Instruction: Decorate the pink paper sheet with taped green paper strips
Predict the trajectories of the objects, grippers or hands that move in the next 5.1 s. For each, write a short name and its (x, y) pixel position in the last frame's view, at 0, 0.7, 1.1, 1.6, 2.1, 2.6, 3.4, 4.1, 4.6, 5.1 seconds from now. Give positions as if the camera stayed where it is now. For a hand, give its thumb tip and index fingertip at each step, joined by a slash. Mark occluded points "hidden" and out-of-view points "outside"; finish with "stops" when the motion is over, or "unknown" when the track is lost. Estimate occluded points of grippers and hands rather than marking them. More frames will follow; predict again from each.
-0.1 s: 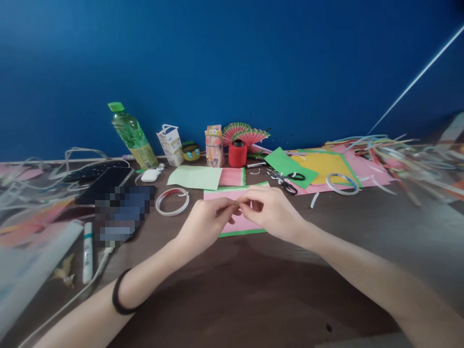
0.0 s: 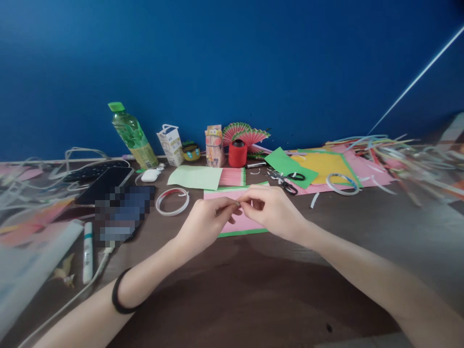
light green paper strip: (238, 202) (238, 202) (238, 202) (229, 212) (226, 202) (235, 203) (242, 213) stops
left hand: (234, 208)/(240, 216) (236, 207)/(242, 217) (239, 204)/(242, 215) (229, 190)/(234, 202) (230, 215)/(243, 191) (243, 208)/(246, 214) (240, 213)/(237, 229) (243, 209)/(242, 218) stops
right hand: (244, 204)/(240, 213) (244, 205)/(239, 213) (249, 197)/(246, 201) (284, 162)/(279, 166) (295, 163)/(286, 163) (256, 184)/(242, 184) (248, 214)/(244, 216) stops

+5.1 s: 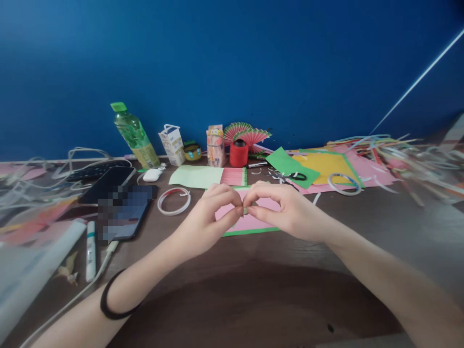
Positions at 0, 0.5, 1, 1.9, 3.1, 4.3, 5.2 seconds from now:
light green paper strip: (244, 211) (244, 210) (243, 208) (242, 209) (240, 207) (273, 159) (270, 155)
left hand: (243, 208)/(244, 220) (241, 208)/(241, 218) (236, 209)/(238, 217) (235, 211)/(238, 218) (233, 211)/(237, 218) (190, 185)/(189, 192) (250, 159)/(258, 164)
right hand: (249, 210)/(246, 215) (250, 210)/(246, 215) (250, 207)/(246, 212) (248, 207)/(247, 215) (248, 206)/(244, 213) (278, 157)/(275, 161) (277, 156)/(274, 159)

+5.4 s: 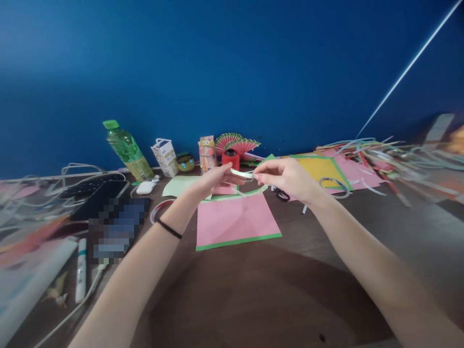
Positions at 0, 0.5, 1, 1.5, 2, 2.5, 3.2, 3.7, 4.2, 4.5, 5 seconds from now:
light green paper strip: (248, 175) (255, 173) (259, 166) (262, 157) (265, 170) (252, 207) (239, 223) (237, 220) (238, 230) (238, 230) (240, 235)
white tape backing strip: (246, 192) (235, 192) (240, 186) (261, 173) hidden hidden (276, 175) stops
left hand: (232, 162)/(242, 177) (233, 183)/(236, 187) (237, 188)/(237, 190) (253, 179)/(262, 168) (252, 198)/(252, 202) (212, 217)/(216, 218) (206, 217)/(209, 221) (200, 221)/(207, 222) (204, 236)/(199, 238) (204, 240)/(200, 239) (204, 245)/(204, 240)
right hand: (256, 177)/(253, 179) (258, 174)/(257, 175) (263, 166)/(262, 169) (268, 159)/(267, 161) (268, 159)/(265, 166) (254, 199)/(263, 206) (251, 230)/(254, 231) (257, 224)/(264, 225) (270, 232)/(271, 229) (270, 230)/(273, 228) (266, 235)/(274, 232)

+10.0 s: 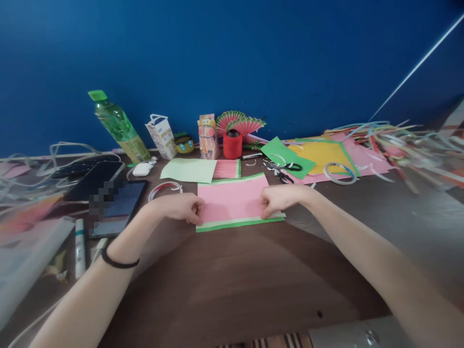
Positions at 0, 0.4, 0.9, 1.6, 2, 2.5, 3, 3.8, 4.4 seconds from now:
left hand: (201, 225)/(195, 220) (202, 226)/(196, 220) (202, 226)/(196, 221) (202, 226)/(196, 221) (201, 225)/(193, 219) (224, 213)/(226, 218) (225, 218)/(224, 227) (198, 210)/(193, 220) (219, 221)/(213, 212)
right hand: (265, 219)/(273, 215) (264, 218)/(275, 213) (275, 219)/(281, 215) (273, 222)/(281, 214) (280, 216)/(285, 205) (247, 209)/(264, 206) (249, 217)/(262, 209) (279, 206)/(285, 201) (265, 194)/(277, 192)

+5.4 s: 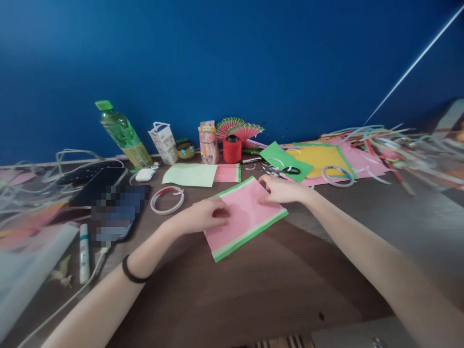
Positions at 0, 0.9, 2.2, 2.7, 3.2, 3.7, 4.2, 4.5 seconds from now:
pink paper sheet with green borders: (242, 215) (234, 227) (229, 212) (224, 143) (229, 195) (227, 191) (228, 195) (228, 196)
light green paper strip: (249, 231) (259, 242) (256, 217) hidden hidden hidden hidden hidden
left hand: (227, 223)/(231, 217) (217, 196)/(212, 200) (204, 176)/(200, 185) (182, 162)/(195, 154) (207, 222)/(213, 218) (204, 215)/(206, 219) (211, 226)/(211, 231) (210, 223)/(207, 228)
right hand: (259, 204)/(258, 184) (256, 189)/(257, 188) (255, 167)/(256, 170) (278, 150)/(270, 152) (261, 216)/(255, 217) (254, 207)/(257, 211) (254, 221)/(262, 219) (254, 216)/(261, 218)

